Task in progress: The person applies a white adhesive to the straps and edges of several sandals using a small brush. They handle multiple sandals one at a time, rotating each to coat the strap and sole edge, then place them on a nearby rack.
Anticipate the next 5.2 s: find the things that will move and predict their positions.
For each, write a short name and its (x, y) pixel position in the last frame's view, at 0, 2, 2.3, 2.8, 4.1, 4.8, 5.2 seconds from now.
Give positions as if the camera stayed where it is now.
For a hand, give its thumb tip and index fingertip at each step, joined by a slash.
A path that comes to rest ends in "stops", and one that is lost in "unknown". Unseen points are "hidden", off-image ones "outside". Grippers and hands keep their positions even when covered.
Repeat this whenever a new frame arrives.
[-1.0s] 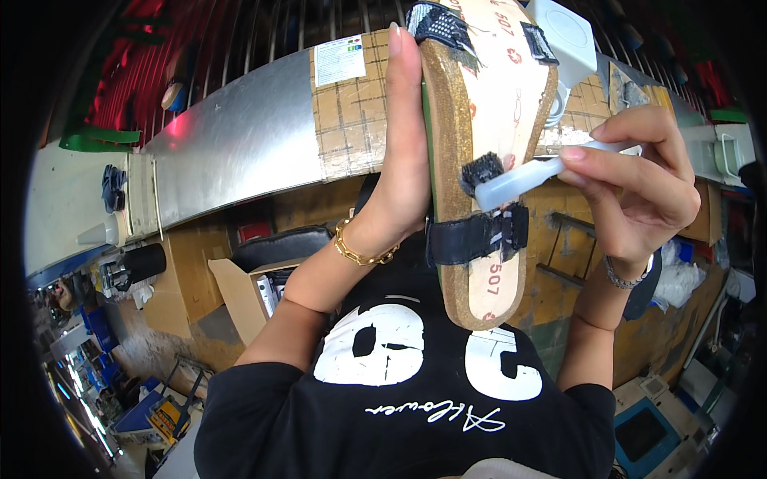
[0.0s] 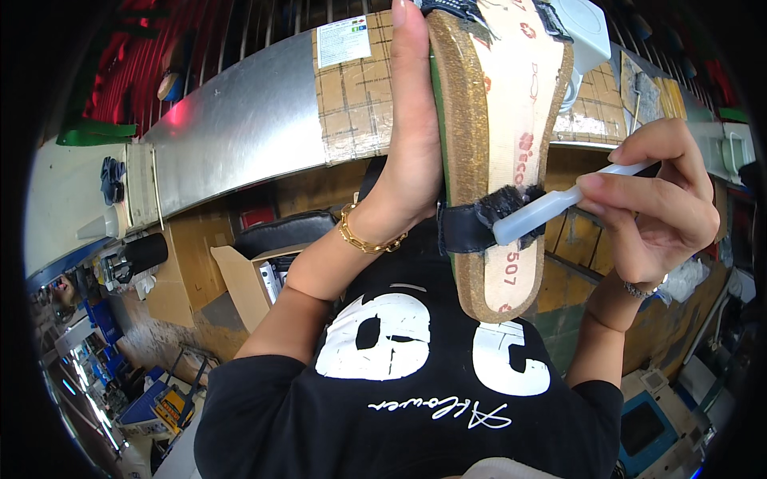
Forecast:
small white-handled glue brush: (561, 200) (534, 202) (546, 179) (534, 217) (527, 250) (549, 144) (543, 143)
cork sandal on green last: hidden (408, 87) (407, 85) (444, 84) (443, 94) (456, 107) (472, 115)
right hand: (583, 211)/(590, 176) (545, 209)/(563, 189) (562, 200)/(576, 170) (537, 223)/(555, 187) (542, 243)/(543, 218) (552, 142)/(557, 117) (549, 140)/(564, 114)

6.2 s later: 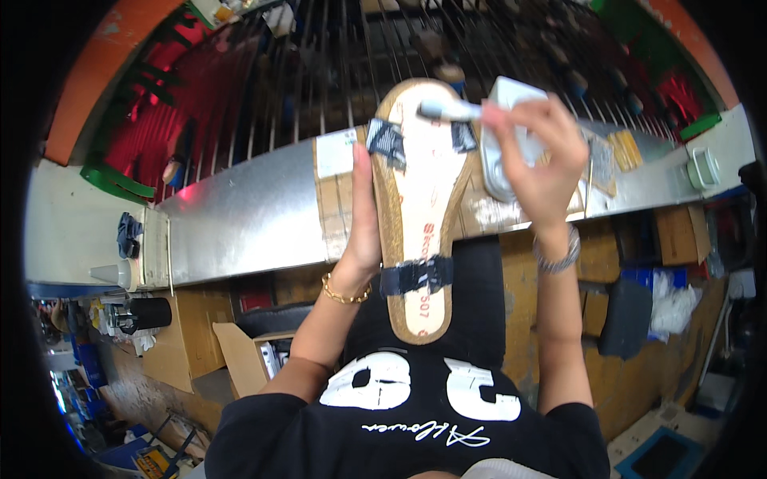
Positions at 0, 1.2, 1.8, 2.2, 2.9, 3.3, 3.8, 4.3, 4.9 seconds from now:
small white-handled glue brush: (470, 113) (517, 194) (570, 200) (536, 181) (535, 189) (561, 164) (544, 182) (556, 186) (561, 203)
cork sandal on green last: (419, 210) (289, 102) stops
cork sandal on blue last: hidden (429, 54) (411, 58) (380, 155) (323, 190) (430, 247) (481, 242) (482, 243) (487, 250)
left hand: (346, 144)/(429, 139) (476, 67)/(433, 47) (408, 42)/(410, 46) (349, 131)/(383, 132) (365, 185)/(315, 136) (441, 219)/(394, 165) (460, 228)/(430, 168) (452, 234)/(446, 190) (454, 239)/(437, 164)
right hand: (488, 119)/(487, 109) (530, 197)/(528, 186) (578, 210)/(579, 203) (553, 192)/(554, 186) (546, 191)/(546, 190) (576, 174)/(579, 161) (565, 192)/(567, 171) (572, 193)/(574, 171) (579, 203)/(577, 180)

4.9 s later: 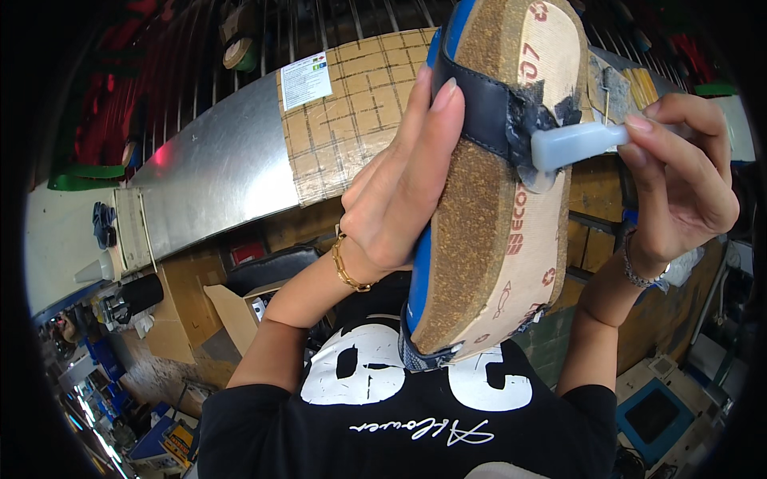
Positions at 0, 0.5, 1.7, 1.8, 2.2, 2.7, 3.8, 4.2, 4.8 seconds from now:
small white-handled glue brush: (599, 137) (608, 107) (582, 143) (580, 152) (580, 120) (583, 136) (541, 257) (534, 241) (528, 89)
cork sandal on blue last: (497, 192) (503, 195) (474, 169) (469, 163) (481, 164) (485, 175) (476, 171) (478, 188) (445, 136)
left hand: (451, 173)/(420, 69) (453, 180)/(427, 79) (435, 132)/(401, 58) (424, 124)/(386, 54) (418, 130)/(383, 50) (445, 134)/(382, 50) (446, 122)/(379, 31) (463, 129)/(403, 25) (435, 100)/(343, 22)
right hand: (621, 141)/(626, 111) (632, 119)/(631, 90) (609, 150)/(608, 120) (602, 160)/(603, 130) (617, 158)/(630, 134) (605, 143)/(614, 114) (559, 269)/(572, 239) (567, 238)/(562, 206) (568, 107)/(571, 88)

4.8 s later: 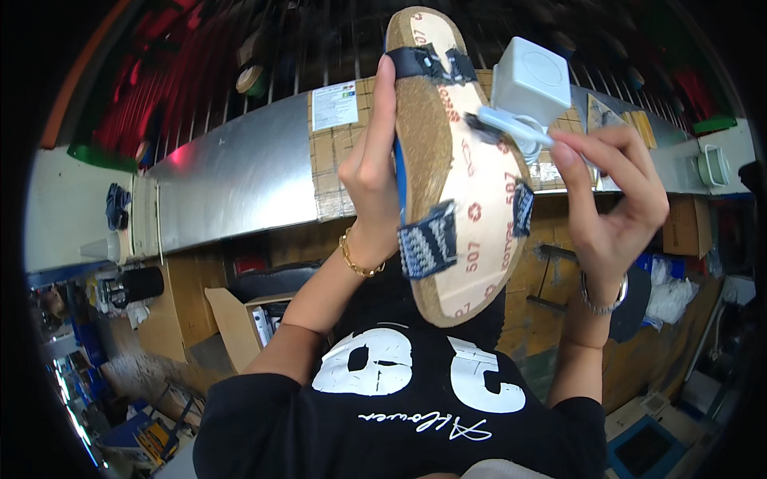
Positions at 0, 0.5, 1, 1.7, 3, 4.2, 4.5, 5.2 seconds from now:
small white-handled glue brush: (527, 132) (518, 203) (525, 248) (491, 257) (519, 273) (577, 132) (537, 139) (582, 118)
cork sandal on blue last: (458, 168) (460, 170) (468, 181) (447, 163) (414, 200) (338, 132) (306, 160) (429, 184)
left hand: (451, 137)/(385, 62) (460, 141)/(395, 58) (449, 147)/(392, 65) (438, 138)/(393, 63) (437, 142)/(420, 86) (339, 147)/(311, 106) (209, 118)/(360, 59) (359, 135)/(425, 136)
right hand: (559, 147)/(562, 131) (543, 211)/(546, 188) (535, 252)/(543, 223) (506, 266)/(509, 246) (530, 265)/(531, 240) (588, 152)/(586, 139) (556, 152)/(556, 144) (598, 139)/(607, 119)

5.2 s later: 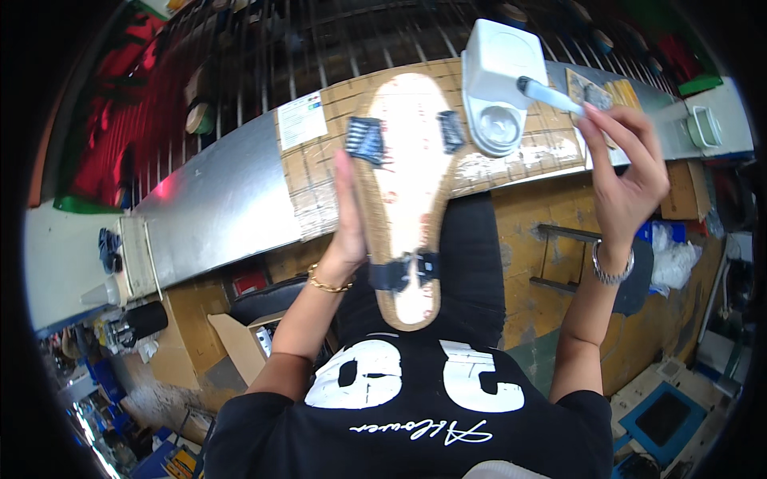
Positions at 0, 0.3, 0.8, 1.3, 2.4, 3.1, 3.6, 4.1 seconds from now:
small white-handled glue brush: (561, 101) (505, 174) (531, 172) (517, 107) (509, 153) (487, 216) (485, 237) (491, 298)
cork sandal on blue last: (405, 192) (451, 201) (459, 211) (451, 210) (441, 223) (420, 216) (416, 208) (398, 200)
left hand: (323, 154)/(397, 140) (351, 172)/(460, 161) (382, 214)/(468, 192) (325, 162)/(461, 146) (323, 148)/(463, 122) (317, 124)/(431, 89) (300, 128)/(385, 79) (252, 161)/(297, 96)
right hand: (581, 121)/(589, 100) (526, 179)/(530, 156) (552, 177)/(559, 151) (548, 137)/(542, 114) (532, 158)/(528, 134) (523, 204)/(508, 192) (519, 229)/(502, 211) (515, 280)/(506, 259)

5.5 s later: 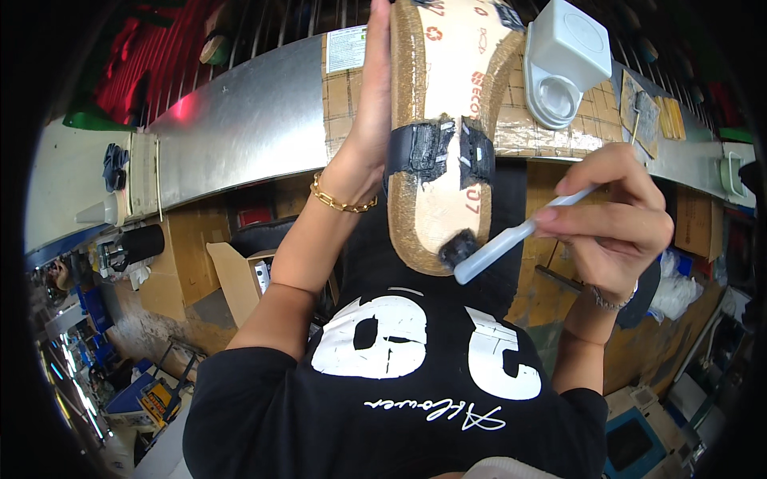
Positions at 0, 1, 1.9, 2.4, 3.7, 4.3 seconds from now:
small white-handled glue brush: (515, 235) (507, 234) (536, 13) (593, 123) (605, 162) (574, 106)
cork sandal on blue last: (446, 120) (462, 153) (444, 113) outside hidden hidden
left hand: (343, 9)/(444, 8) (386, 3)/(492, 30) (381, 14)/(470, 43) outside outside (458, 43)/(447, 15)
right hand: (548, 239)/(542, 225) (530, 226)/(530, 212) (560, 52)/(555, 33) (598, 140)/(602, 127) (597, 168)/(600, 153) (593, 124)/(595, 114)

